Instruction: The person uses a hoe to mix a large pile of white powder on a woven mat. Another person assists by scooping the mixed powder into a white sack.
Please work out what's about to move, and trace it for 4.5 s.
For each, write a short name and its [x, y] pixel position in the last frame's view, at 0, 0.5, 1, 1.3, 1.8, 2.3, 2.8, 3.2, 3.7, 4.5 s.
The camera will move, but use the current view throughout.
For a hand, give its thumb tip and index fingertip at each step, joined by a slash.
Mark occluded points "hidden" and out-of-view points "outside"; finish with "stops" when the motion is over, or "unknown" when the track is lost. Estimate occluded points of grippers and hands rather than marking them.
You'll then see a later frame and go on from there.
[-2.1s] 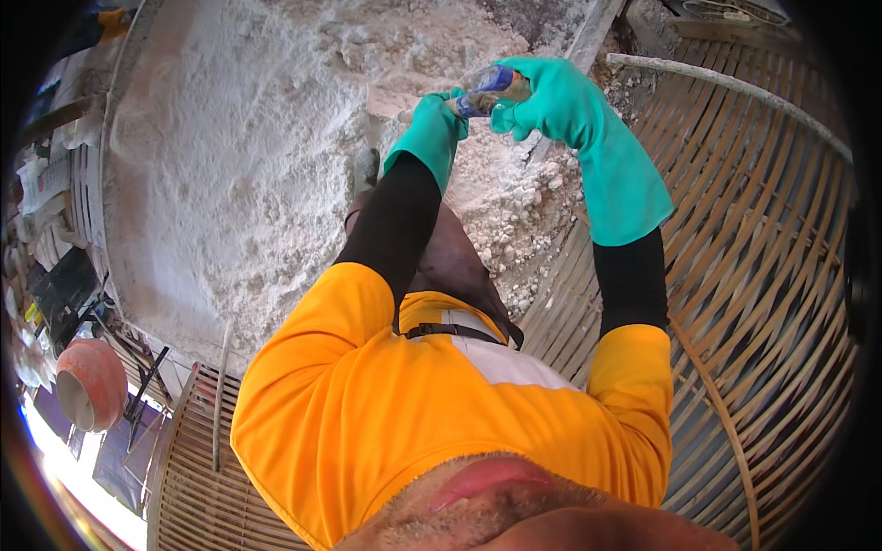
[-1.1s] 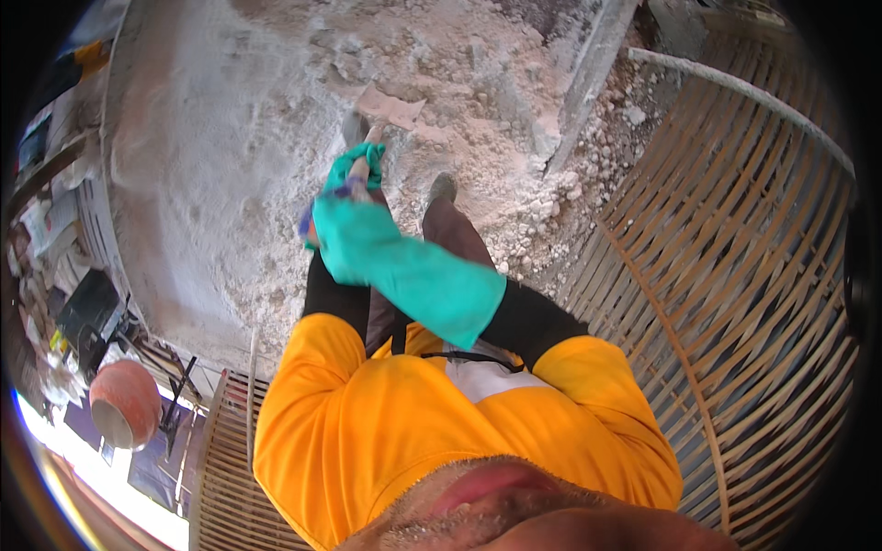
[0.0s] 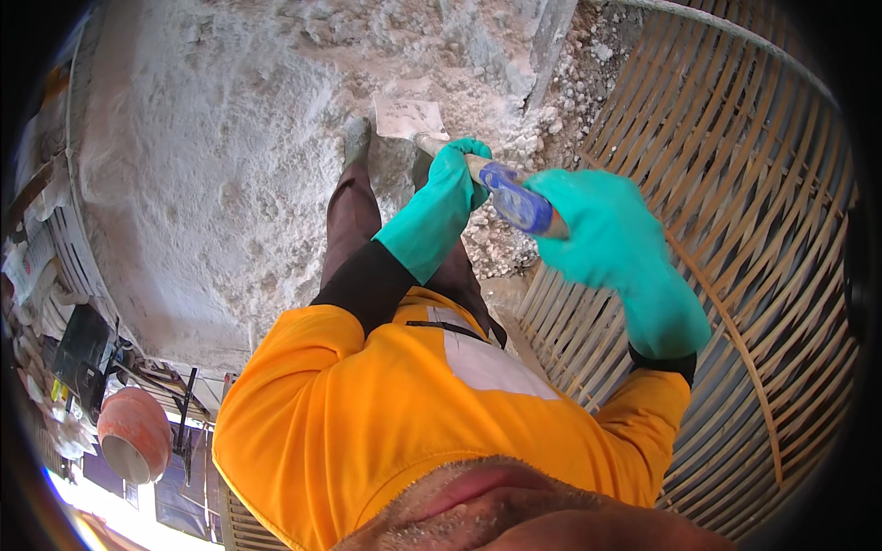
wooden shovel with blue D-handle: [471, 165] [445, 131] [454, 120] [415, 117] [463, 134] [434, 189] [472, 180] [463, 151] [431, 141] [425, 47]
left hand: [460, 138]/[478, 149] [457, 148]/[452, 134] [489, 140]/[492, 125] [442, 111]/[447, 107] [488, 172]/[492, 156] [448, 225]/[447, 226] [474, 163]/[475, 167] [462, 146]/[466, 148] [423, 112]/[428, 109] [457, 43]/[444, 16]
right hand: [549, 234]/[531, 196] [520, 141]/[510, 110] [517, 136]/[513, 102] [432, 117]/[438, 108] [511, 214]/[510, 207] [450, 298]/[450, 300] [504, 269]/[500, 263] [521, 244]/[523, 233] [512, 184]/[506, 148] [462, 45]/[451, 19]

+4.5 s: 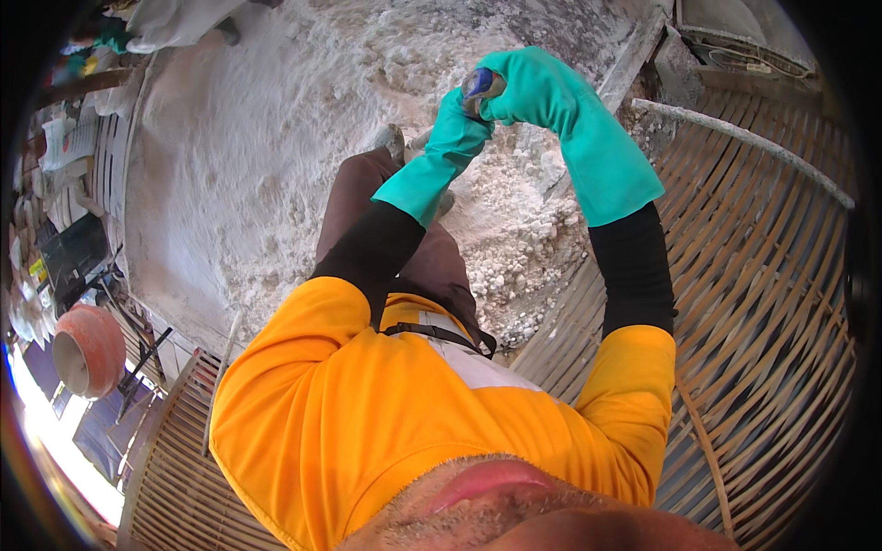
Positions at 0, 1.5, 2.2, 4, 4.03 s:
wooden shovel with blue D-handle: [466, 105] [470, 141] [430, 224] [478, 203] [480, 201]
left hand: [491, 110]/[488, 87] [471, 163]/[483, 150] [442, 286]/[446, 282] [529, 223]/[525, 219] [528, 224]/[525, 219]
right hand: [488, 107]/[487, 87] [459, 179]/[456, 171] [442, 327]/[441, 323] [555, 215]/[563, 193] [556, 214]/[564, 192]

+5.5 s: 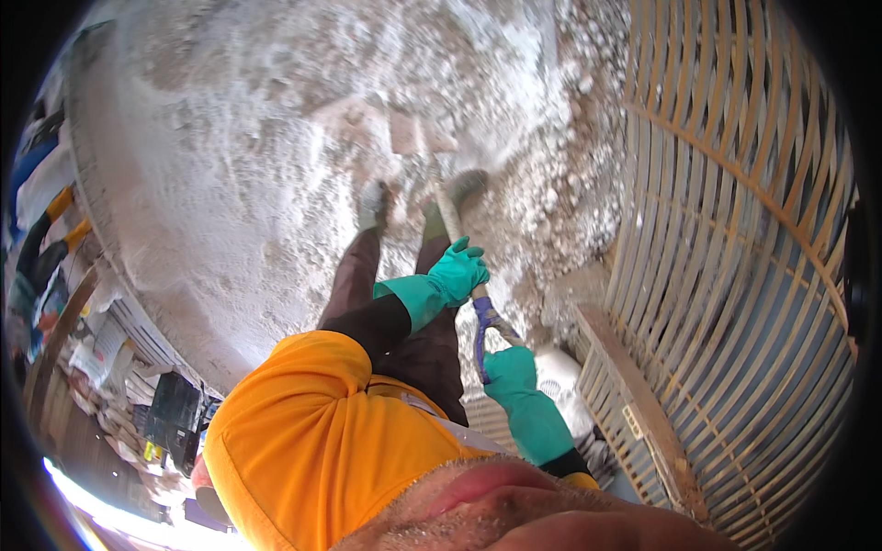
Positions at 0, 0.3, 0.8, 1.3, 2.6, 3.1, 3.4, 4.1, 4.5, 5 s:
wooden shovel with blue D-handle: [449, 220] [416, 183] [400, 101] outside hidden hidden hidden hidden [128, 7] [127, 6]
left hand: [472, 284]/[480, 278] [326, 246]/[323, 226] [255, 346]/[257, 343] outside unknown
right hand: [491, 361]/[490, 361] [536, 274]/[545, 260] [548, 68]/[541, 45] outside unknown

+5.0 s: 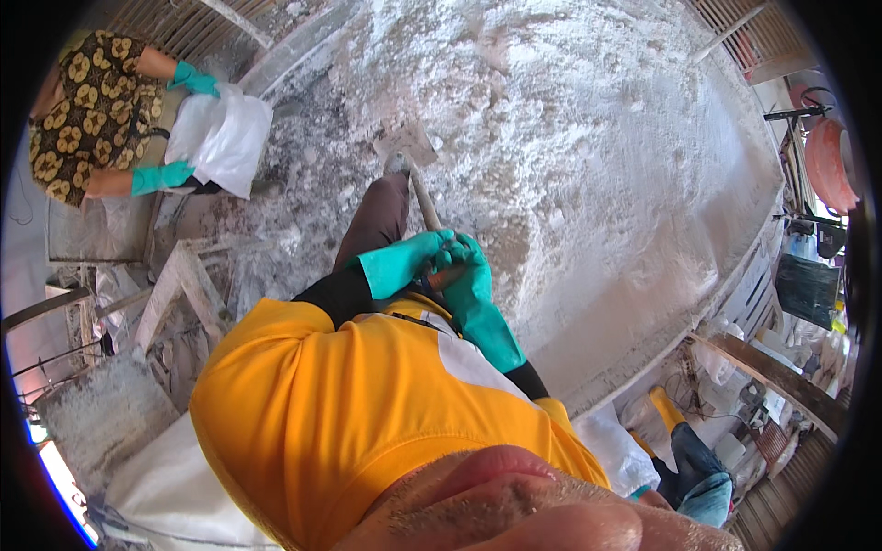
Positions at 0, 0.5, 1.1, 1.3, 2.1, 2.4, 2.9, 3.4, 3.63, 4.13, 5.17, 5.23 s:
wooden shovel with blue D-handle: [426, 207] [405, 207] [391, 161] [389, 154] [399, 151] [385, 150] [350, 128] [364, 131] [422, 183] [440, 259] [445, 191] [441, 186]
left hand: [444, 227]/[449, 233] [419, 266]/[417, 272] [410, 199]/[410, 205] [402, 162]/[401, 169] [418, 158]/[417, 158] [408, 155]/[408, 154] [359, 119]/[355, 119] [370, 115]/[370, 115] [435, 170]/[438, 170] [453, 252]/[454, 256] [460, 245]/[458, 254] [460, 246]/[460, 254]
right hand: [455, 245]/[454, 233] [422, 285]/[428, 269] [409, 218]/[417, 210] [396, 231]/[403, 228] [458, 283]/[464, 276] [493, 292]/[500, 282] [429, 202]/[446, 184] [438, 276]/[446, 262] [471, 347]/[500, 324] [474, 362]/[485, 349] [459, 257]/[464, 245] [462, 258]/[466, 246]

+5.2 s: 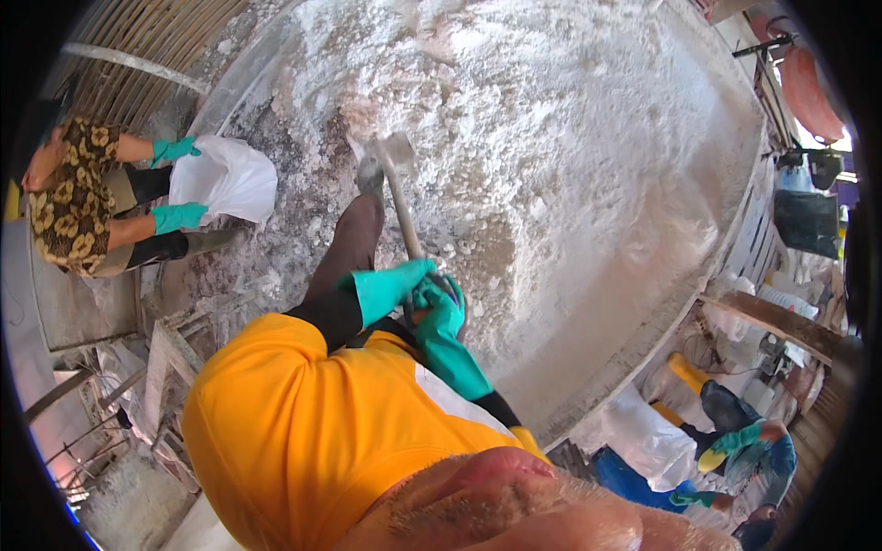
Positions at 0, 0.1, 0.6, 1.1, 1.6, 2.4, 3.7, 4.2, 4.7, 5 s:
wooden shovel with blue D-handle: [402, 218] [399, 213] [383, 221] [373, 201] [375, 194] [364, 178] [346, 155] [380, 204] [383, 181] [381, 165]
left hand: [435, 269]/[435, 279] [436, 269]/[437, 277] [405, 298]/[400, 304] [393, 241]/[392, 247] [384, 188]/[386, 190] [385, 171]/[387, 171] [376, 158]/[382, 159] [417, 236]/[422, 245] [423, 202]/[426, 213] [414, 214]/[417, 226]
right hand: [431, 290]/[434, 275] [435, 289]/[437, 275] [398, 324]/[394, 317] [388, 280]/[388, 275] [393, 284]/[395, 280] [497, 312]/[498, 302] [414, 313]/[442, 288] [422, 258]/[423, 252] [420, 232]/[423, 223] [416, 227]/[413, 228]

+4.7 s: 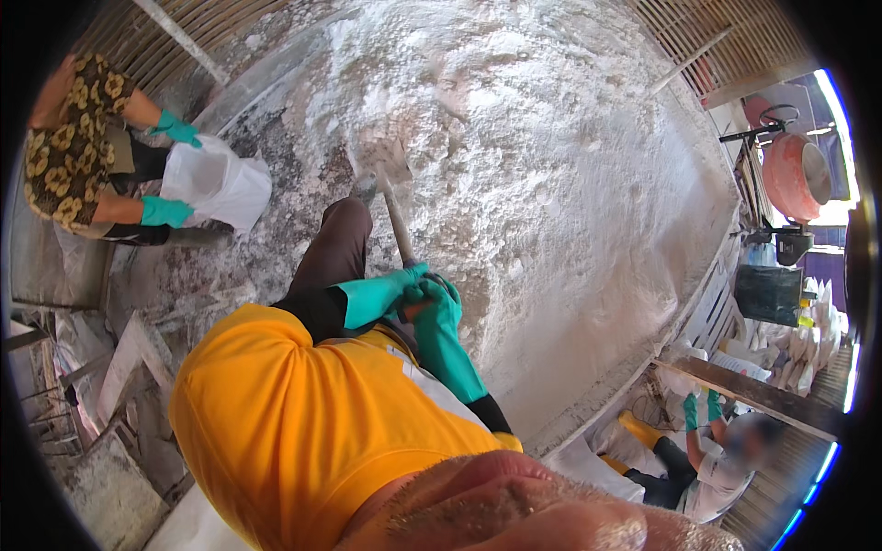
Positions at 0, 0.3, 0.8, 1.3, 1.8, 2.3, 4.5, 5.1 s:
wooden shovel with blue D-handle: [397, 223] [393, 206] [369, 176] [367, 190] [379, 198] [362, 196] [336, 205] [340, 170]
left hand: [427, 250]/[428, 260] [413, 258]/[414, 270] [379, 240]/[376, 256] [380, 178]/[377, 185] [391, 216]/[393, 214] [386, 209]/[390, 208] [364, 240]/[365, 243] [360, 247]/[363, 245]
right hand: [424, 278]/[427, 271] [416, 272]/[413, 272] [376, 255]/[373, 252] [373, 261]/[377, 260] [398, 304]/[402, 302] [454, 324]/[459, 320] [384, 238]/[373, 235] [371, 248]/[367, 241]

